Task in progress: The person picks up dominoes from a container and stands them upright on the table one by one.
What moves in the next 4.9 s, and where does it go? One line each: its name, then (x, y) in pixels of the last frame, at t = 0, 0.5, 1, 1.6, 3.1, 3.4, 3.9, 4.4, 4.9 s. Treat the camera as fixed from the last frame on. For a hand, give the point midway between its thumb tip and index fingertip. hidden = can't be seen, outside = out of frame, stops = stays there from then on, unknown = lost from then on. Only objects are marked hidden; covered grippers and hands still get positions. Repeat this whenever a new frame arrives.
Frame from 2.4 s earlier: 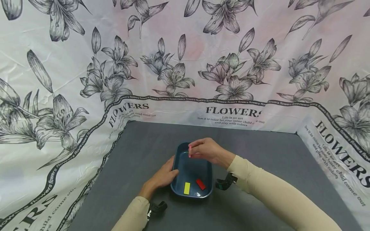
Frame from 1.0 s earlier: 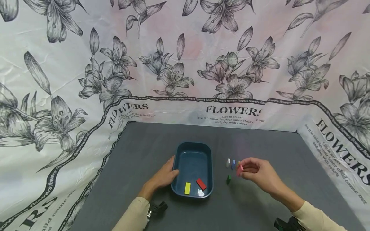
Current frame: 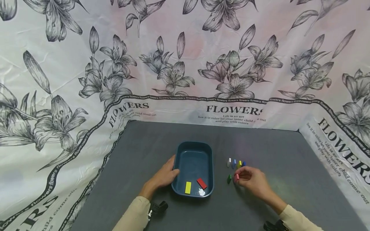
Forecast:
yellow domino: (188, 187) (188, 187) (188, 187) (188, 187) (188, 187) (187, 182) (186, 166) (184, 163) (183, 163)
right hand: (237, 178) (236, 179) (237, 179) (240, 172) (196, 188) (196, 185) (194, 169) (193, 160) (187, 160)

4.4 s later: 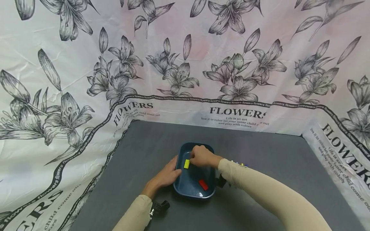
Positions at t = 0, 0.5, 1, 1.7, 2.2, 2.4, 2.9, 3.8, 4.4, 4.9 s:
yellow domino: (187, 164) (186, 164) (182, 161) (180, 161) (183, 157) (187, 157) (202, 159) (250, 160) (248, 177) (245, 181)
right hand: (196, 161) (190, 160) (185, 159) (185, 160) (186, 156) (190, 154) (205, 157) (251, 160) (250, 177) (246, 181)

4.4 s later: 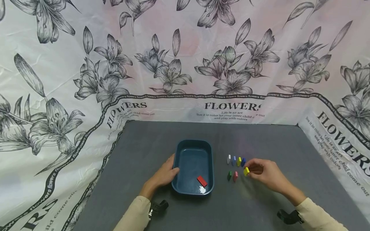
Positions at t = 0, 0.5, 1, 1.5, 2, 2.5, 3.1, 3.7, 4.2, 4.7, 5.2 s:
red domino: (202, 181) (202, 181) (202, 181) (202, 181) (202, 181) (202, 181) (202, 181) (202, 181) (202, 181) (199, 177) (196, 174)
right hand: (248, 171) (244, 175) (243, 176) (243, 176) (248, 173) (246, 158) (218, 160) (200, 170) (200, 178) (195, 178) (190, 164)

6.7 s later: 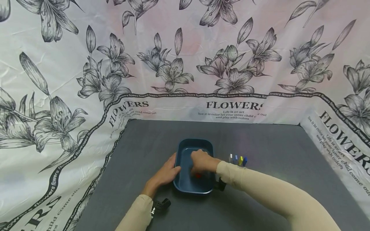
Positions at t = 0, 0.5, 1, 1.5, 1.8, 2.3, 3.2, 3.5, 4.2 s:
red domino: (198, 175) (197, 173) (194, 169) (185, 167) hidden hidden (180, 161) (181, 158) (190, 151)
right hand: (195, 170) (195, 167) (193, 162) (186, 160) (183, 163) (183, 163) (182, 163) (183, 159) (191, 153)

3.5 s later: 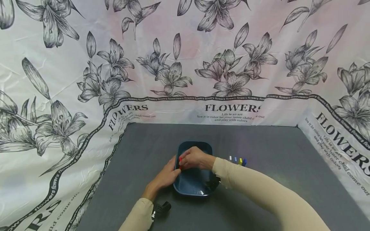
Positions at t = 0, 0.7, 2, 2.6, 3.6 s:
red domino: (181, 161) (189, 154) (249, 158) (251, 171) (248, 177)
right hand: (182, 162) (190, 155) (249, 159) (252, 171) (249, 177)

